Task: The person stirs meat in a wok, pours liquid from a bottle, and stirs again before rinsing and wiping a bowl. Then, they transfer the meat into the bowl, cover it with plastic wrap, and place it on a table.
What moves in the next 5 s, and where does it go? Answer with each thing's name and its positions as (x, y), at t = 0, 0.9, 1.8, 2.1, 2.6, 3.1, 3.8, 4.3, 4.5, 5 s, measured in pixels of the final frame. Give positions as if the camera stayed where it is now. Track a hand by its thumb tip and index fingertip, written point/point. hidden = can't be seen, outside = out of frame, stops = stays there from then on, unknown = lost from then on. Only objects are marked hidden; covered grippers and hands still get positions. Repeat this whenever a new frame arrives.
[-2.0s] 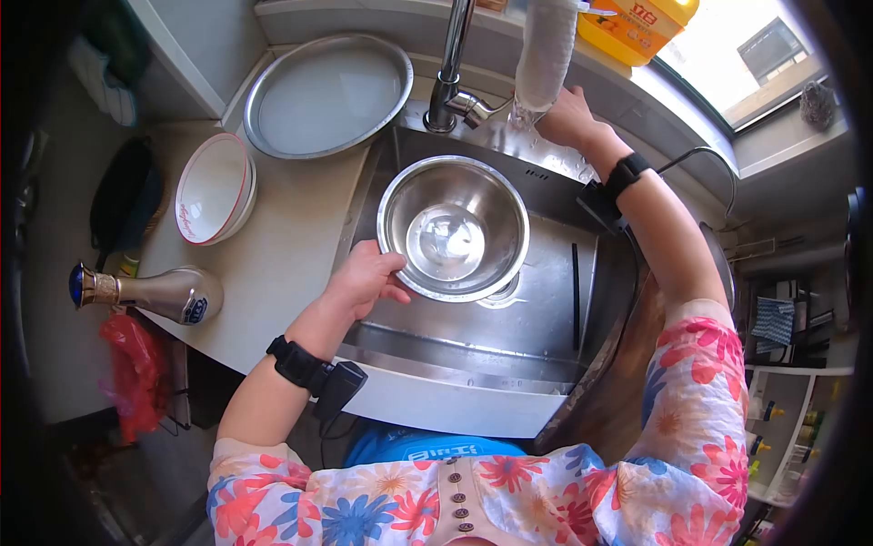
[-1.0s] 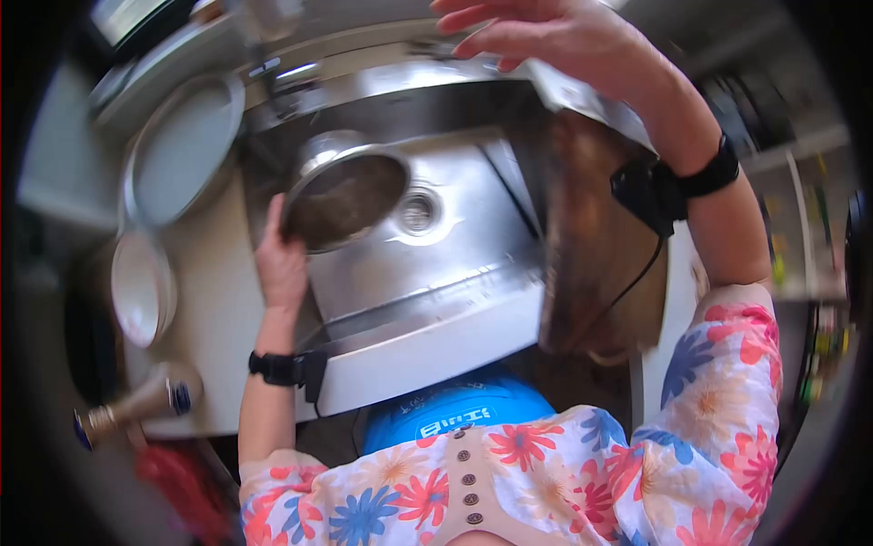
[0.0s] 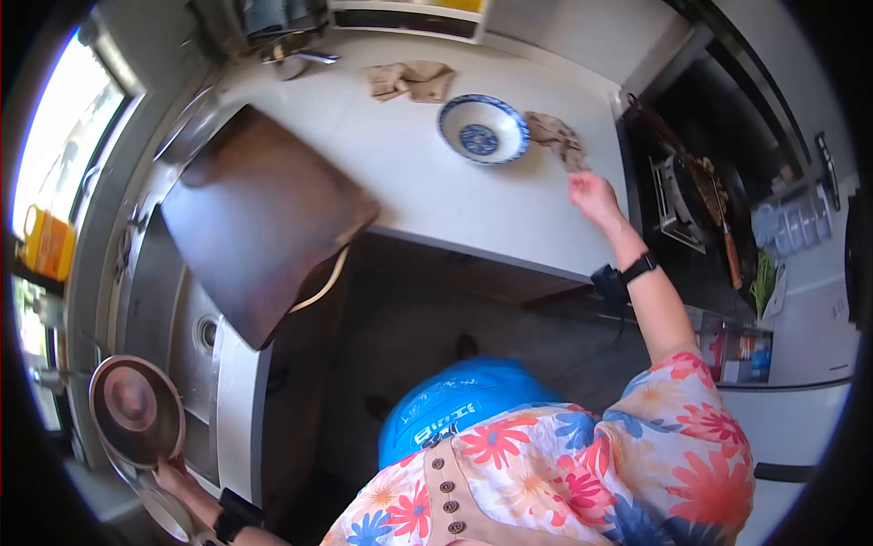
stainless steel bowl: (138, 411) (501, 135) (612, 216) (638, 202) (646, 198) stops
crumpled beige cloth: (555, 138) (536, 150) (571, 149) stops
metal spatula with wooden handle: (722, 218) (722, 218) (730, 224) (746, 222) (786, 205) (774, 202) (784, 212) (782, 200) (766, 197) (759, 179)
left hand: (157, 450)/(152, 447) (480, 210)/(491, 200) (583, 235)/(581, 225) (620, 223)/(615, 214) (646, 127)/(619, 102) (649, 102)/(634, 91) stops
right hand: (569, 192)/(565, 178) (571, 169)/(583, 138) (712, 299)/(717, 286) (735, 267)/(741, 245) (809, 210)/(806, 206) (799, 210)/(795, 207) (809, 199)/(805, 202) (805, 199)/(800, 198) (793, 197)/(788, 196) (779, 197)/(777, 191)

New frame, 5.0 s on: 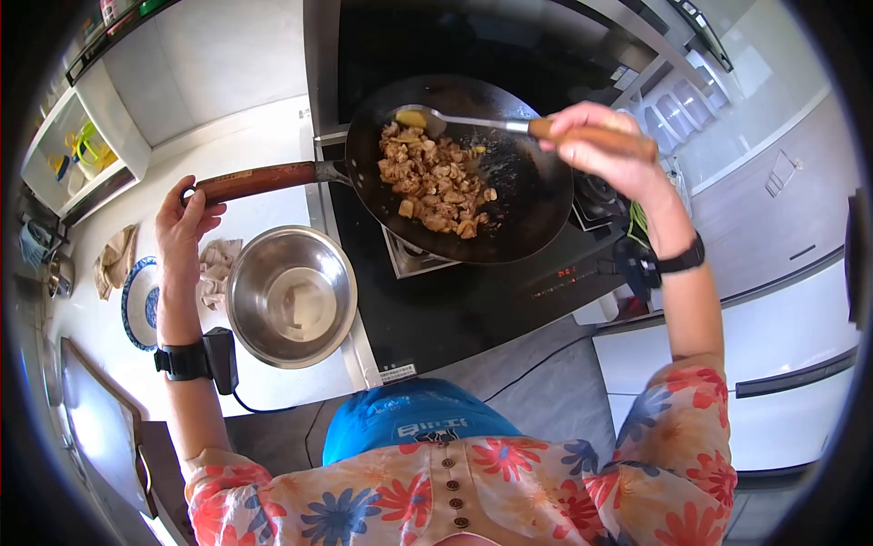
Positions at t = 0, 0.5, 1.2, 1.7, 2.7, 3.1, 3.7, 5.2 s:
metal spatula with wooden handle: (516, 126) (586, 147) (588, 143) (532, 119) (551, 169) (618, 151) (539, 125) (589, 133)
browned meat pieces with ginger: (435, 180) (438, 191) (444, 171) (431, 174) (435, 173) (438, 173) (432, 172) (479, 198)
left hand: (198, 189)/(196, 177) (197, 187)/(198, 175) (199, 177)/(199, 168) (201, 169)/(201, 160) stops
right hand: (568, 147)/(560, 135) (672, 160)/(661, 144) (641, 108)/(631, 115) (592, 112)/(584, 109) (624, 127)/(611, 140) (669, 102)/(661, 111) (596, 125)/(589, 119) (636, 137)/(629, 127)

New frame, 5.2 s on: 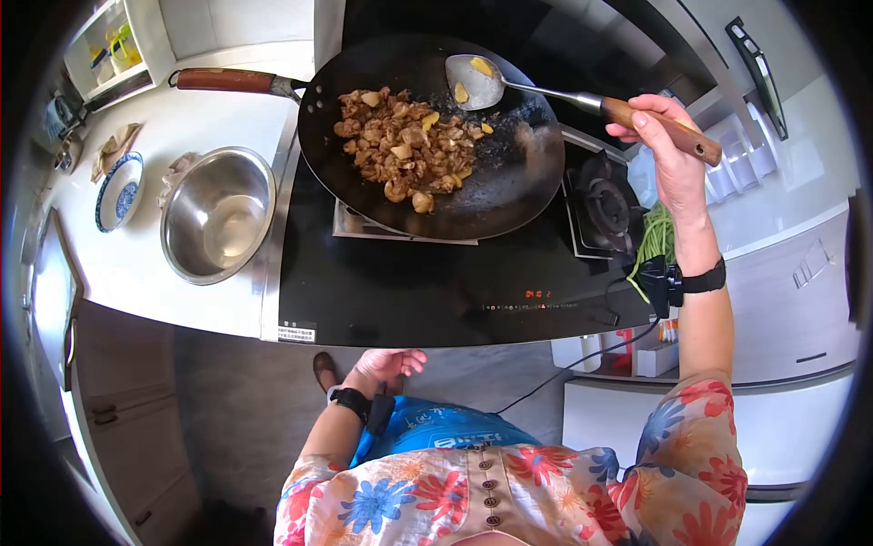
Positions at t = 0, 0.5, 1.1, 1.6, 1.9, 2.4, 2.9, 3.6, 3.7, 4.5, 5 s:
stainless steel bowl: (218, 216) (218, 216) (220, 208) (184, 192) (241, 104) (377, 88) (316, 67) (200, 129) (194, 135) (276, 76) (323, 57)
metal spatula with wooden handle: (576, 98) (550, 90) (515, 169) (539, 185) (573, 160) (570, 111) (628, 73) (626, 96) (610, 124) (602, 82) (612, 22)
browned meat pieces with ginger: (406, 145) (406, 145) (390, 134) (396, 133) (421, 121) (378, 66) (321, 91) (231, 158) (225, 164) (282, 110) (327, 84)
left hand: (406, 344)/(420, 353) (407, 356)/(399, 363) (176, 254)/(182, 259) (108, 226)/(123, 228) (134, 101)/(153, 117) (292, 51)/(294, 71) (206, 69)/(227, 80) (109, 164)/(127, 168) (107, 170)/(124, 173) (174, 66)/(189, 79) (221, 47)/(237, 62)
right hand: (641, 115)/(634, 103) (618, 110)/(610, 96) (605, 174)/(587, 173) (632, 217)/(616, 207) (673, 207)/(656, 194) (709, 180)/(690, 162) (732, 184)/(723, 160) (694, 88)/(681, 88) (680, 101)/(668, 106) (727, 142)/(706, 129) (783, 187)/(776, 148)

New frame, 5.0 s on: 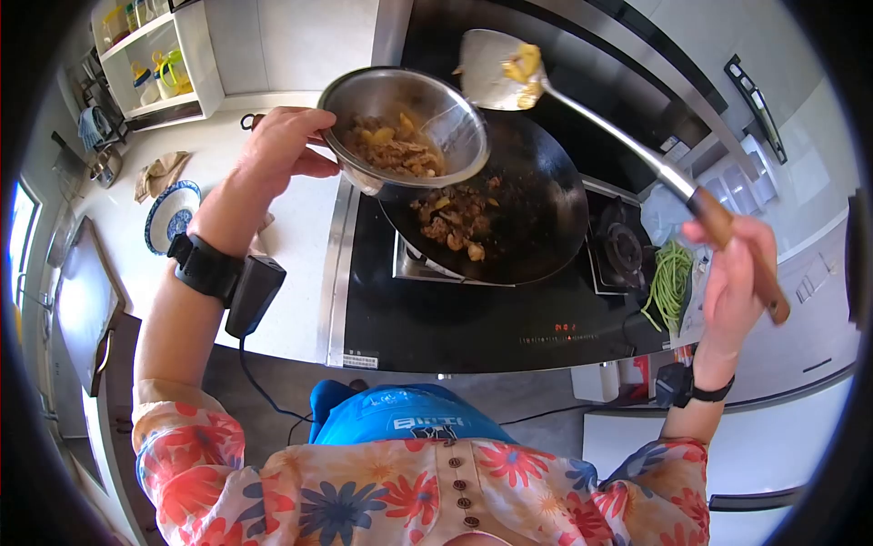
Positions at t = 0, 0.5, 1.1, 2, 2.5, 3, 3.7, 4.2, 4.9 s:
stainless steel bowl: (404, 130) (310, 150) (334, 158) (374, 144) (276, 228) (282, 252) (317, 177) (353, 154) (277, 232)
metal spatula with wooden handle: (630, 143) (598, 228) (581, 209) (626, 151) (532, 180) (610, 205) (595, 158) (583, 144) (568, 156)
browned meat pieces with ginger: (396, 147) (309, 169) (328, 181) (371, 161) (284, 241) (289, 265) (316, 198) (349, 169) (281, 245)
left hand: (329, 115)/(336, 127) (222, 151)/(236, 156) (247, 151)/(258, 160) (288, 138)/(301, 146) (211, 246)/(222, 249) (216, 271)/(227, 271) (228, 182)/(239, 193) (268, 150)/(278, 161) (205, 249)/(218, 250)
right hand: (732, 243)/(729, 219) (677, 182)/(667, 196) (667, 236)/(651, 230) (720, 257)/(721, 232) (581, 216)/(578, 205) (672, 176)/(662, 179) (699, 194)/(680, 181) (717, 279)/(719, 244) (617, 175)/(614, 166)

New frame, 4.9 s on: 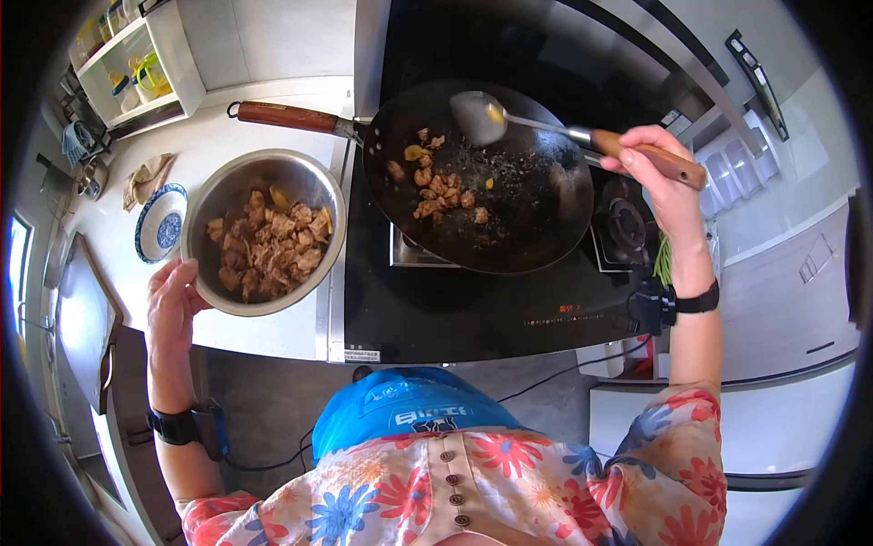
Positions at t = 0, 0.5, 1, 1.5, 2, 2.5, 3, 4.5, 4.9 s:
stainless steel bowl: (263, 232) (275, 249) (285, 249) (283, 222) (275, 232) (289, 240) (304, 255) (320, 256) (301, 256)
metal spatula with wooden handle: (573, 134) (623, 145) (530, 164) (551, 128) (457, 186) (534, 132) (575, 162) (495, 125) (389, 260)
browned meat pieces with ginger: (269, 246) (281, 260) (289, 261) (286, 237) (277, 245) (293, 252) (307, 264) (318, 266) (301, 266)
left hand: (189, 259)/(204, 257) (205, 276)/(212, 279) (211, 273)/(222, 280) (206, 243)/(218, 249) (208, 252)/(219, 259) (223, 263)/(232, 270) (247, 278)/(252, 284) (258, 258)/(261, 266) (246, 264)/(248, 274)
right hand: (626, 155)/(623, 144) (689, 139)/(681, 132) (620, 162)/(605, 161) (686, 143)/(664, 133) (659, 243)/(647, 209) (606, 165)/(603, 152) (684, 186)/(675, 166) (618, 69)/(599, 70) (545, 377)/(536, 352)

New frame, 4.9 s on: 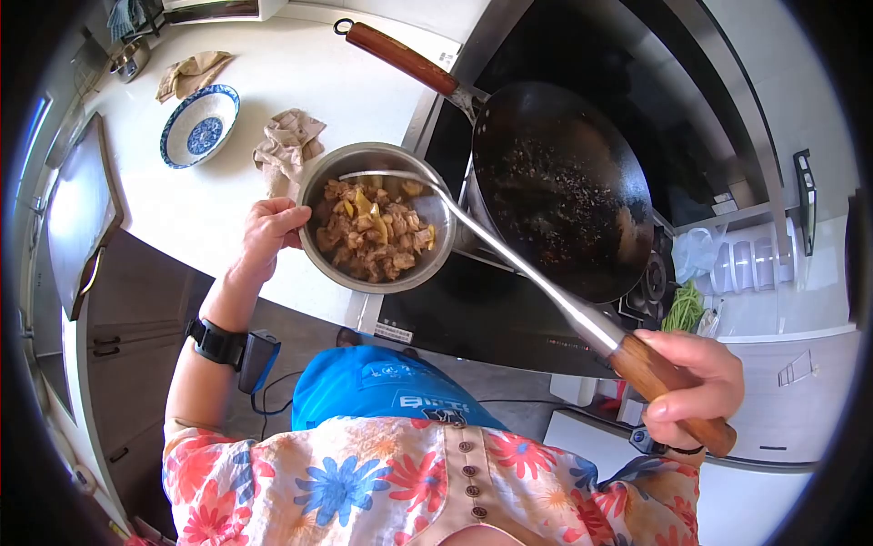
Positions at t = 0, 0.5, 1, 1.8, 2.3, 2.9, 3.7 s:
metal spatula with wooden handle: (539, 280) (580, 227) (683, 222) (615, 183) (567, 251) (675, 219) (563, 253)
left hand: (308, 207)/(306, 219) (300, 209)/(304, 219) (296, 214)/(300, 223) (297, 217)/(300, 225) (294, 218)/(299, 227) (295, 235)/(300, 240) (295, 234)/(298, 243)
right hand: (656, 422)/(664, 404) (706, 275)/(696, 262) (749, 229)/(741, 223) (747, 233)/(734, 218) (696, 303)/(689, 286) (744, 225)/(733, 219) (689, 354)/(688, 326)

